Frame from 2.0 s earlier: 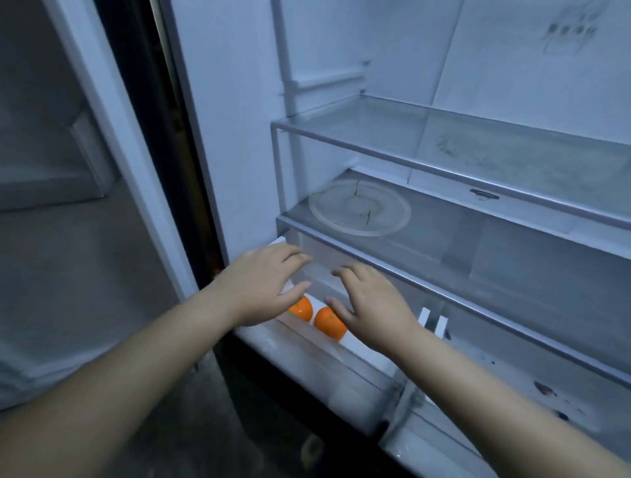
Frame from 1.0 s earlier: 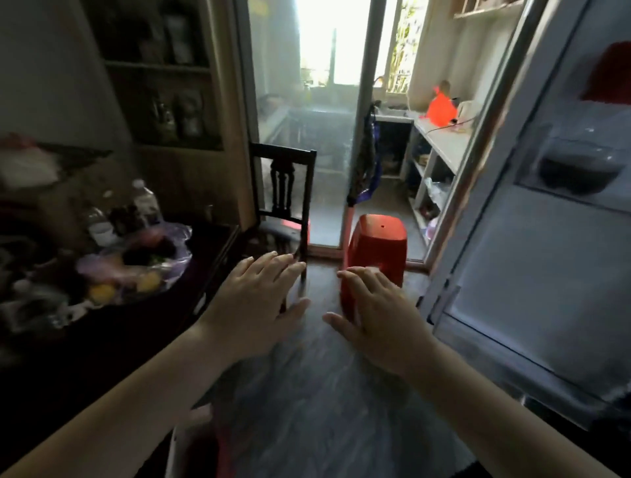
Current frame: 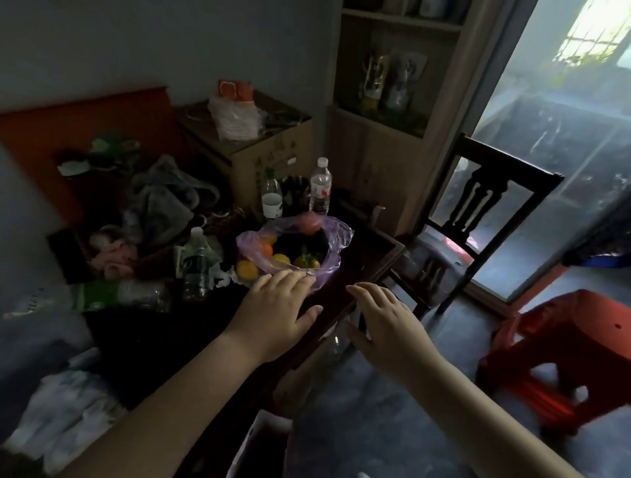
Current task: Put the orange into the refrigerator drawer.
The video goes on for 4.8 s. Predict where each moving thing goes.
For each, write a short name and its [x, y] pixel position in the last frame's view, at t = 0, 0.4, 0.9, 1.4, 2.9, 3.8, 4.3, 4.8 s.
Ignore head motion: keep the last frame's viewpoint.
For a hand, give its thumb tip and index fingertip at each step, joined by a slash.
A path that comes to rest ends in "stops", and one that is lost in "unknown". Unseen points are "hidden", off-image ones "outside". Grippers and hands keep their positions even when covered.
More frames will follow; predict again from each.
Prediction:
orange: [264, 250] [264, 250] [264, 250] [264, 250] [268, 248] [278, 247] [296, 242] [293, 241]
left hand: [321, 303]/[313, 276] [359, 261]/[344, 244] [309, 247]/[301, 237] [289, 249]/[285, 238] [277, 249]/[268, 234] [285, 255]/[275, 241] [306, 246]/[296, 231] [306, 241]/[291, 227]
right hand: [342, 320]/[349, 289] [376, 272]/[370, 253] [331, 250]/[323, 231] [302, 241]/[300, 226] [311, 224]/[299, 212] [315, 225]/[304, 212] [316, 230]/[301, 217] [317, 231]/[301, 218]

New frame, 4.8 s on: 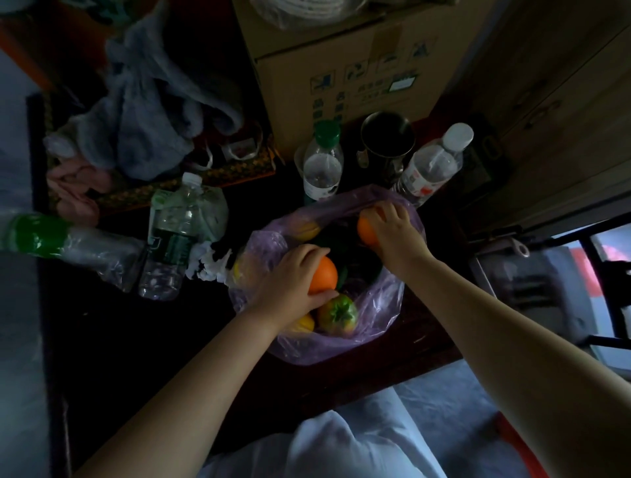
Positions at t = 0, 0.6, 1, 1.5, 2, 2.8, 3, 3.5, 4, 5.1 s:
orange: [320, 275] [326, 273] [383, 316] outside outside hidden hidden hidden hidden hidden
orange: [372, 228] [375, 262] [445, 350] outside hidden hidden hidden hidden hidden hidden
left hand: [339, 291]/[329, 246] [338, 294]/[334, 246] [403, 358]/[407, 289] outside outside unknown
right hand: [379, 247]/[365, 212] [364, 287]/[391, 232] [419, 373]/[469, 313] outside unknown

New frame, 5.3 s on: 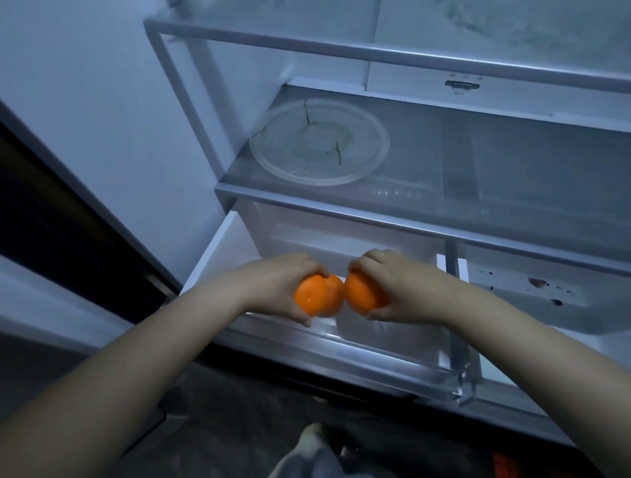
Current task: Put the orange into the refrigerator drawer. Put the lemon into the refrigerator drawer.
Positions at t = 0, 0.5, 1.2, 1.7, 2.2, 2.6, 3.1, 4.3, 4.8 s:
orange: [313, 295] [309, 302] [311, 292] [314, 289] [289, 323] [289, 323] [289, 323] hidden hidden
orange: [365, 292] [353, 304] [344, 295] [343, 295] [356, 317] [356, 317] [356, 317] hidden hidden
left hand: [312, 324]/[329, 273] [298, 323]/[310, 277] [310, 310]/[328, 271] [313, 306]/[331, 265] [323, 283]/[315, 242] [286, 400]/[244, 338] unknown
right hand: [363, 311]/[348, 264] [361, 320]/[350, 283] [342, 308]/[340, 269] [340, 308]/[341, 270] [337, 286]/[336, 247] [308, 355]/[290, 299] outside unknown

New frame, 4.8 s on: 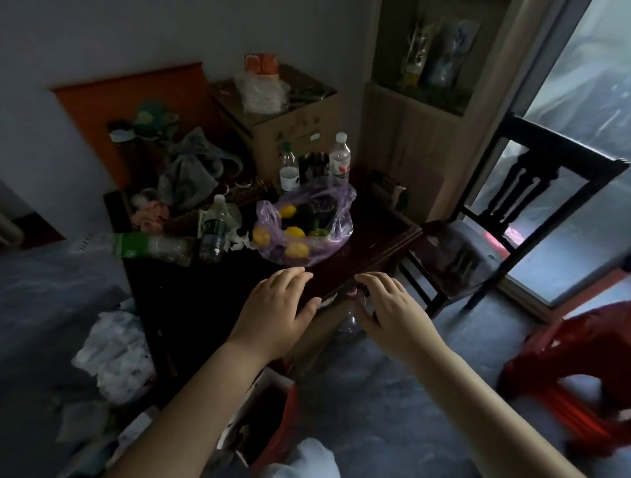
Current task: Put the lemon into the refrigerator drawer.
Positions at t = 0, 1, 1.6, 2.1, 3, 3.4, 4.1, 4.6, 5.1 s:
yellow lemon: [297, 251] [297, 251] [297, 251] [299, 250] [304, 241] [326, 208] [477, 309] outside hidden
yellow lemon: [294, 235] [294, 235] [294, 233] [295, 238] [320, 215] [351, 207] [532, 361] outside hidden
left hand: [319, 296]/[311, 275] [296, 231]/[298, 226] [291, 246]/[289, 256] [296, 250]/[292, 245] [302, 248]/[299, 231] [329, 213]/[323, 196] [464, 325]/[491, 290] outside unknown
right hand: [353, 302]/[357, 275] [307, 229]/[306, 218] [294, 232]/[289, 223] [300, 240]/[290, 226] [315, 217]/[315, 201] [346, 212]/[348, 189] [510, 367]/[551, 331] outside unknown

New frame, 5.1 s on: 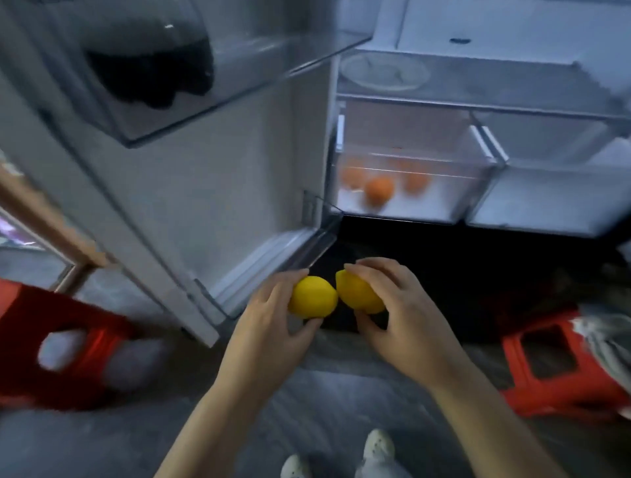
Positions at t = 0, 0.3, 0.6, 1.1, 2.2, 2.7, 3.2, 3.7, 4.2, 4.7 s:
yellow lemon: [313, 298] [412, 258] [516, 216] [585, 188] [541, 155] [527, 177] [520, 184] [516, 189] [542, 165] hidden
yellow lemon: [360, 291] [457, 263] [558, 223] [622, 198] [570, 159] [546, 174] [539, 185] [536, 187] [574, 165] [574, 165]
left hand: [322, 318]/[311, 272] [417, 281]/[415, 234] [518, 238]/[520, 198] [587, 206]/[591, 170] [545, 159]/[546, 145] [528, 177]/[525, 170] [522, 183]/[524, 175] [519, 187]/[520, 179] [553, 149]/[545, 140] [603, 145]/[565, 132]
right hand: [354, 317]/[348, 266] [444, 285]/[450, 236] [546, 242]/[555, 199] [612, 213]/[623, 175] [570, 160]/[564, 147] [550, 178]/[549, 166] [542, 189]/[536, 175] [538, 190]/[533, 173] [567, 148]/[562, 137] [627, 139]/[598, 132]

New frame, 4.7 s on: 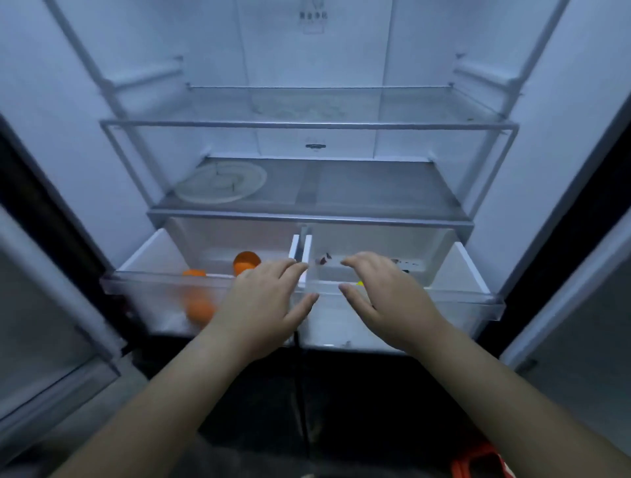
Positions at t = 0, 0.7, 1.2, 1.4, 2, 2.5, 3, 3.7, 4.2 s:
left hand: [314, 292]/[304, 267] outside unknown
right hand: [342, 283]/[341, 266] outside unknown

